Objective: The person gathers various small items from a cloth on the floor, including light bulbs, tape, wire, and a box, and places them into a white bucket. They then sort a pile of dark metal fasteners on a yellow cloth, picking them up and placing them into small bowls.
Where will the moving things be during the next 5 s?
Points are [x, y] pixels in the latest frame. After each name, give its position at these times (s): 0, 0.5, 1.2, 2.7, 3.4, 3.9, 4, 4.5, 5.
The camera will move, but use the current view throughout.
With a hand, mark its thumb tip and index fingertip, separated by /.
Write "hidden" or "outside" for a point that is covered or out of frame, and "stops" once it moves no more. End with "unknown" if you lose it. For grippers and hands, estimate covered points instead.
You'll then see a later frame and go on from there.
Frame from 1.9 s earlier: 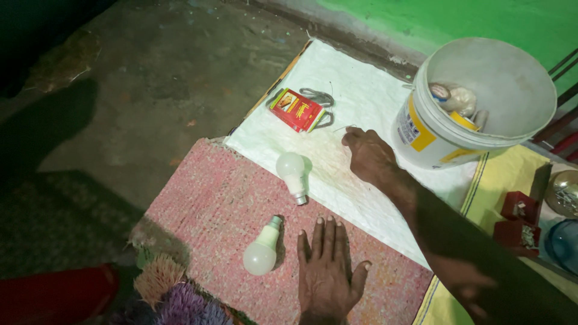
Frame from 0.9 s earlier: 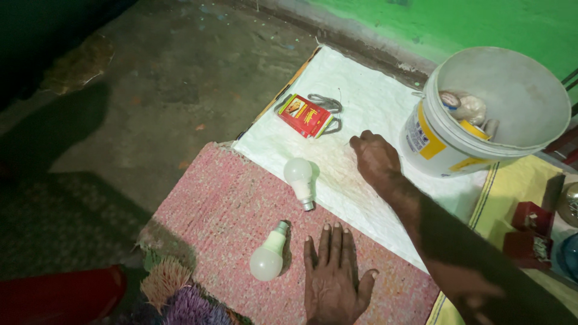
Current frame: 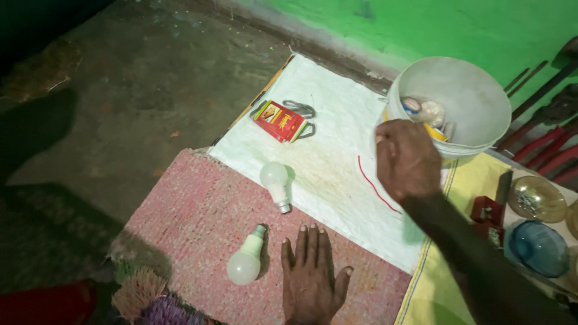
red cardboard packets with metal hooks: [282, 121] [282, 121] [282, 121] [279, 114] [268, 120] [284, 121] [299, 126] [328, 183] [331, 198]
right hand: [384, 140]/[382, 134] [446, 123]/[445, 117] [443, 128]/[445, 120] [284, 133]/[317, 98] [282, 135]/[296, 112] [304, 130]/[309, 121] [321, 142]/[324, 129] [349, 214]/[346, 198] [357, 215]/[352, 190]

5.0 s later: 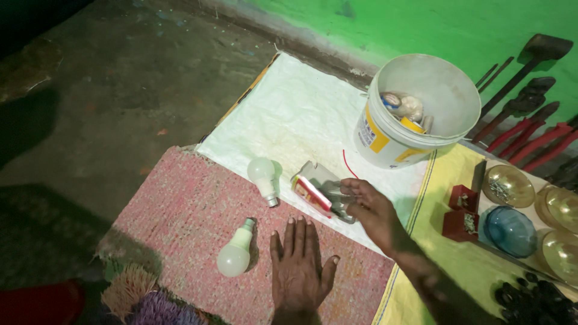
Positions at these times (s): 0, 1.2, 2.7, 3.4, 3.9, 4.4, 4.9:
red cardboard packets with metal hooks: [321, 190] [304, 195] [311, 187] [307, 186] [313, 187] [328, 179] [412, 108]
right hand: [346, 207]/[340, 183] [334, 185]/[330, 178] [318, 200]/[342, 164] [309, 203]/[326, 178] [321, 202]/[332, 168] [335, 193]/[334, 172] [417, 128]/[417, 110]

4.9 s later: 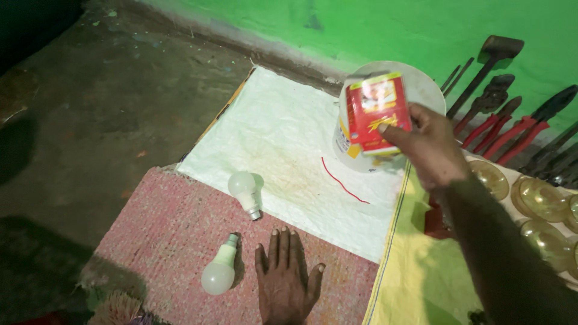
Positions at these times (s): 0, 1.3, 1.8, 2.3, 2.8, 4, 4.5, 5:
red cardboard packets with metal hooks: [377, 114] [393, 104] stops
white light bulb: [245, 192] [245, 192] [245, 192] [245, 192] [248, 190] [266, 178] [366, 112] [392, 105]
left hand: [320, 263]/[290, 231] [322, 261]/[291, 232] [321, 263]/[291, 231] [321, 265]/[291, 234] [325, 271]/[303, 237] [319, 268]/[299, 237] [321, 263]/[290, 231] [321, 263]/[290, 231]
right hand: [384, 132]/[384, 115] [409, 91]/[427, 72] [429, 99]/[440, 75] [324, 200]/[323, 183] [261, 237]/[247, 214] [273, 217]/[264, 199] [365, 154]/[367, 136] [385, 135]/[391, 121]

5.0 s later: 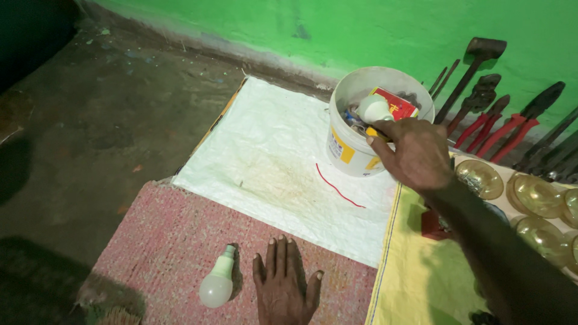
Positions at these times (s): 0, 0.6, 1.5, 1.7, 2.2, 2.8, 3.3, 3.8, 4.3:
white light bulb: [377, 113] [353, 119] stops
white light bulb with cream neck: [219, 281] [219, 281] [217, 280] [213, 273] [268, 205] [367, 108] [377, 112] [365, 128] [365, 128]
left hand: [318, 272]/[286, 241] [318, 271]/[287, 240] [262, 284]/[280, 257] [291, 284]/[290, 251] [310, 273]/[279, 242] [314, 272]/[282, 240] stops
right hand: [372, 142]/[377, 129] [328, 180]/[329, 162] [232, 266]/[222, 252] [241, 258]/[226, 250] [289, 225]/[288, 207] [379, 138]/[391, 126] [379, 129]/[392, 120] [384, 176]/[386, 163] [353, 205]/[354, 197]

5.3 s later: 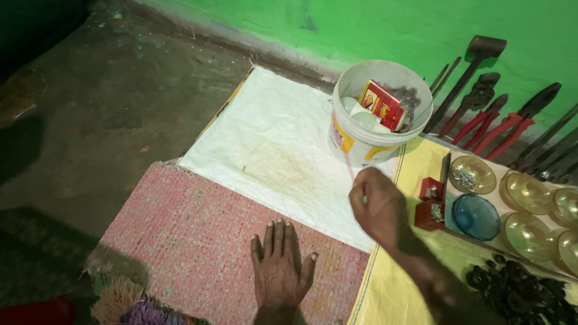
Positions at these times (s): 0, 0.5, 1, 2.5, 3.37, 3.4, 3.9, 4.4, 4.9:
red wire: [350, 167] [378, 88] hidden hidden hidden hidden hidden hidden hidden
left hand: [313, 253]/[285, 223] [314, 253]/[286, 223] [314, 252]/[286, 222] [376, 304]/[349, 255] [392, 313]/[357, 267] [392, 313]/[356, 268] [420, 285]/[390, 239] [472, 282]/[444, 231] [491, 297]/[460, 246]
right hand: [357, 185]/[359, 185] [407, 130]/[410, 132] [397, 153]/[400, 142] [425, 300]/[427, 271] [433, 288]/[442, 260] [433, 288]/[443, 260] [439, 284]/[454, 255] [522, 288]/[528, 264] [530, 306]/[542, 289]

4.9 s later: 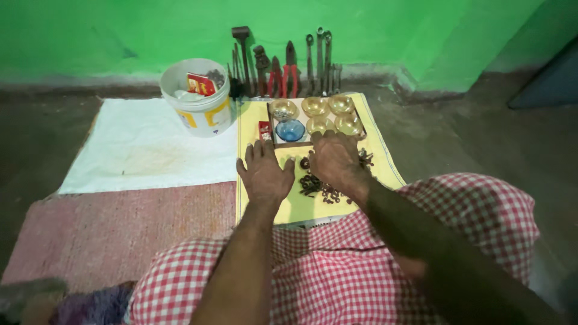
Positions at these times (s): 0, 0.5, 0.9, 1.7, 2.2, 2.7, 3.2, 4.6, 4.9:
left hand: [292, 161]/[265, 140] [298, 168]/[273, 147] [301, 168]/[278, 146] [311, 170]/[290, 147] [294, 182]/[276, 161] [294, 186]/[278, 166] [295, 190]/[281, 169] [296, 190]/[282, 168] [300, 186]/[287, 164]
right hand: [313, 155]/[318, 143] [342, 159]/[351, 145] [346, 160]/[353, 148] [358, 162]/[361, 150] [355, 165]/[353, 151] [353, 175]/[352, 162] [351, 179]/[350, 165] [347, 180]/[346, 166] [346, 180]/[346, 167]

